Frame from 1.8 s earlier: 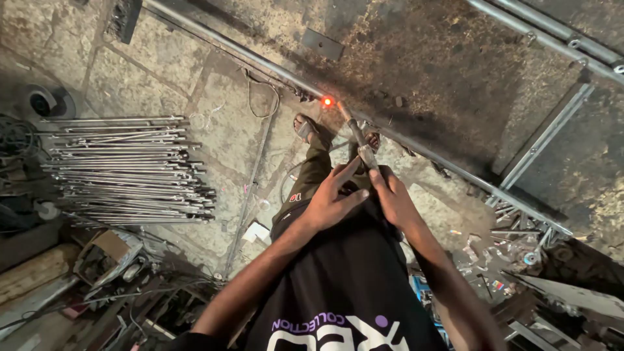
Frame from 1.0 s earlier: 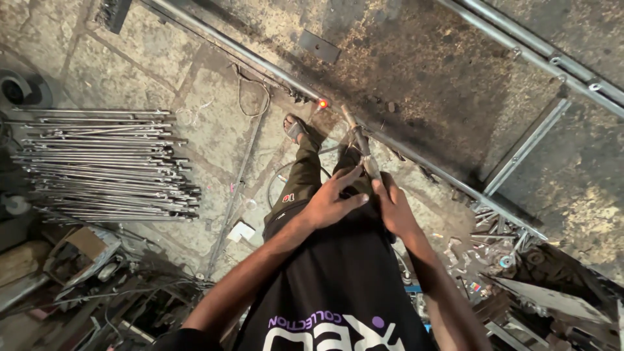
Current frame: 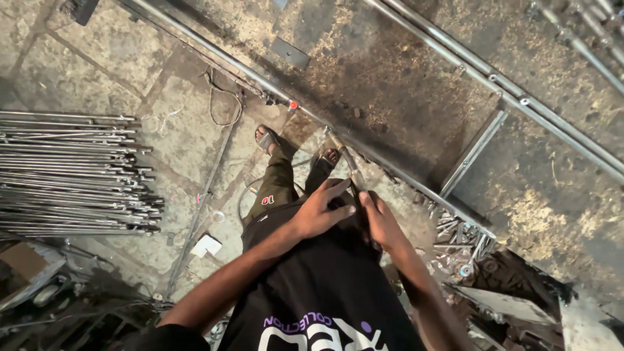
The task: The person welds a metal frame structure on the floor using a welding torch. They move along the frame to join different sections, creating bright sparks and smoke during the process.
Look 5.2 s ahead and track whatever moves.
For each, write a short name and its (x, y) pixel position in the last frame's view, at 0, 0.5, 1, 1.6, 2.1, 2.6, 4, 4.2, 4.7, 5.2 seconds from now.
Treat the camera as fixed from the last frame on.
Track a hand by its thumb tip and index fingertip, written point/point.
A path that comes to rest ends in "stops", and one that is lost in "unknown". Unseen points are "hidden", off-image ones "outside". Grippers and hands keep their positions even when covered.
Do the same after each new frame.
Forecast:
right hand: (364, 194)/(354, 204) (363, 189)/(355, 204) (363, 189)/(355, 198) (368, 189)/(360, 201) (368, 188)/(359, 200) (371, 188)/(364, 202) stops

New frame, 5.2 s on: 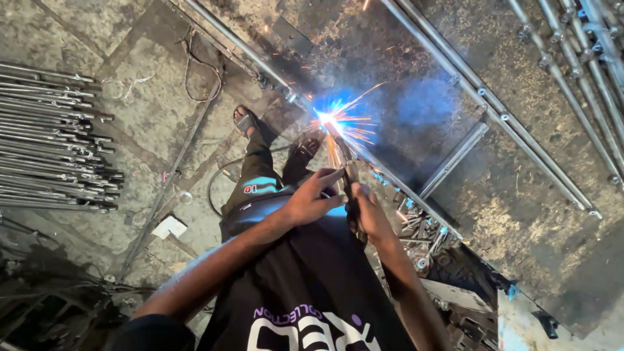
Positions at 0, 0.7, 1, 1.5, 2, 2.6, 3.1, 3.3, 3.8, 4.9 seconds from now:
left hand: (342, 201)/(343, 171) (342, 201)/(344, 170) (342, 201)/(342, 169) (342, 201)/(343, 170) (342, 201)/(345, 168) (338, 198)/(340, 167) (338, 199)/(340, 169) (339, 199)/(340, 167) (340, 198)/(342, 167) (316, 219)/(335, 206)

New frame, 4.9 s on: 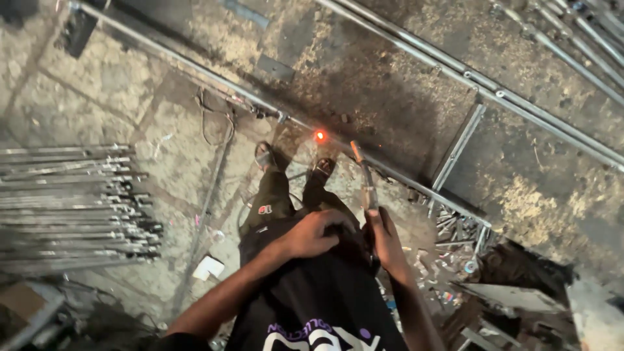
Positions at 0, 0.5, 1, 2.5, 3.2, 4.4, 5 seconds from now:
welding torch: (370, 198) (380, 223) (336, 234) (300, 191) (297, 187) (319, 232) (341, 260)
left hand: (334, 241)/(350, 226) outside unknown
right hand: (374, 211)/(366, 217) (373, 237)/(361, 238) (327, 248)/(316, 244) (301, 206)/(289, 206) (299, 199)/(286, 211) (314, 249)/(311, 235) (340, 276)/(326, 273)

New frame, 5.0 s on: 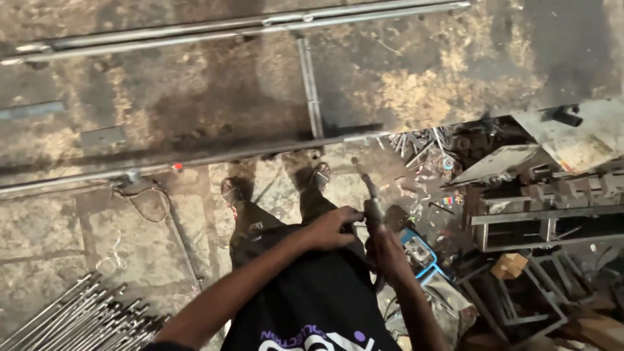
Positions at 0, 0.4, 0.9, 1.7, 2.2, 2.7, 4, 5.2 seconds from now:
welding torch: (373, 212) (367, 202) (372, 195) (368, 190) (367, 191) (367, 187) (369, 184) (371, 180)
left hand: (352, 239)/(365, 218) (348, 237)/(357, 209) (355, 223)/(368, 206) (354, 220)/(362, 195) (355, 222)/(361, 195) (352, 214)/(358, 190) (357, 214)/(365, 188) (356, 208)/(364, 186)
right hand: (383, 225)/(372, 232) (373, 219)/(364, 214) (376, 214)/(367, 222) (375, 203)/(364, 219) (374, 205)/(366, 219) (373, 198)/(362, 213) (375, 196)/(364, 209) (376, 194)/(368, 203)

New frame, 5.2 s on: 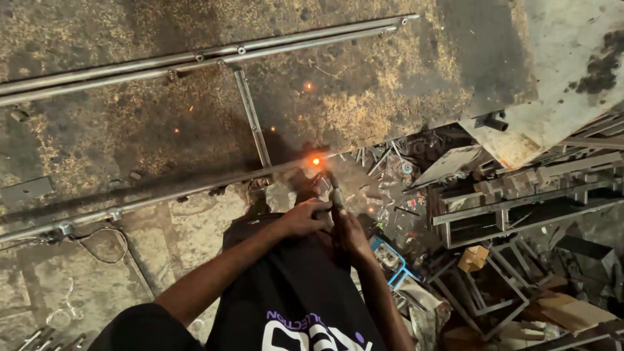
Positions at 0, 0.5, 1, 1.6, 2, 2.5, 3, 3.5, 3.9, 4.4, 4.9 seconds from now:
welding torch: (336, 199) (335, 197) (336, 194) (338, 195) (337, 193) (336, 194) (340, 191) (338, 190) (341, 189) stops
left hand: (324, 226)/(331, 205) (326, 225)/(333, 201) (327, 222)/(338, 201) (330, 221)/(333, 199) (330, 221)/(332, 197) (329, 221)/(339, 198) (332, 220)/(339, 199) (329, 217)/(335, 198) (333, 217)/(337, 194) (332, 215)/(336, 196) (333, 212)/(338, 191)
right hand: (342, 212)/(335, 221) (344, 207)/(338, 224) (344, 205)/(337, 221) (346, 206)/(339, 217) (344, 204)/(340, 217) (344, 202)/(338, 220) (331, 215)/(337, 208) (344, 200)/(340, 213) (347, 200)/(338, 210) (348, 198)/(341, 214) (347, 195)/(334, 202)

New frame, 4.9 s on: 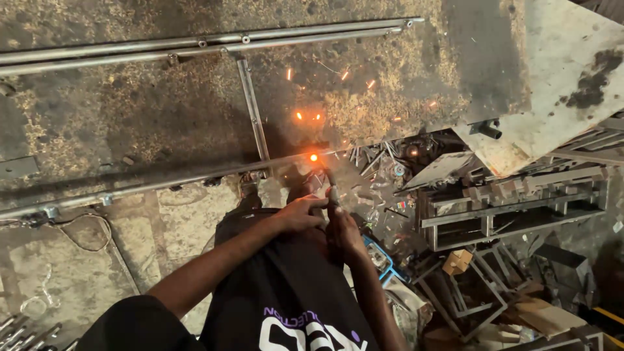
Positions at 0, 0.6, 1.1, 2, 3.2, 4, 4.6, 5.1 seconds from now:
welding torch: (332, 196) (331, 193) (335, 195) (334, 196) (335, 195) (338, 197) (336, 188) (310, 187)
left hand: (322, 221)/(328, 201) (320, 220)/(331, 202) (324, 222)/(335, 203) (324, 221)/(331, 203) (325, 220)/(339, 203) (326, 221)/(334, 201) (210, 170)/(214, 175) (150, 154)/(154, 162)
right hand: (338, 206)/(324, 212) (338, 205)/(330, 219) (341, 208)/(329, 214) (341, 206)/(328, 215) (343, 206)/(336, 218) (343, 208)/(330, 208) (341, 200)/(329, 211) (314, 200)/(303, 210)

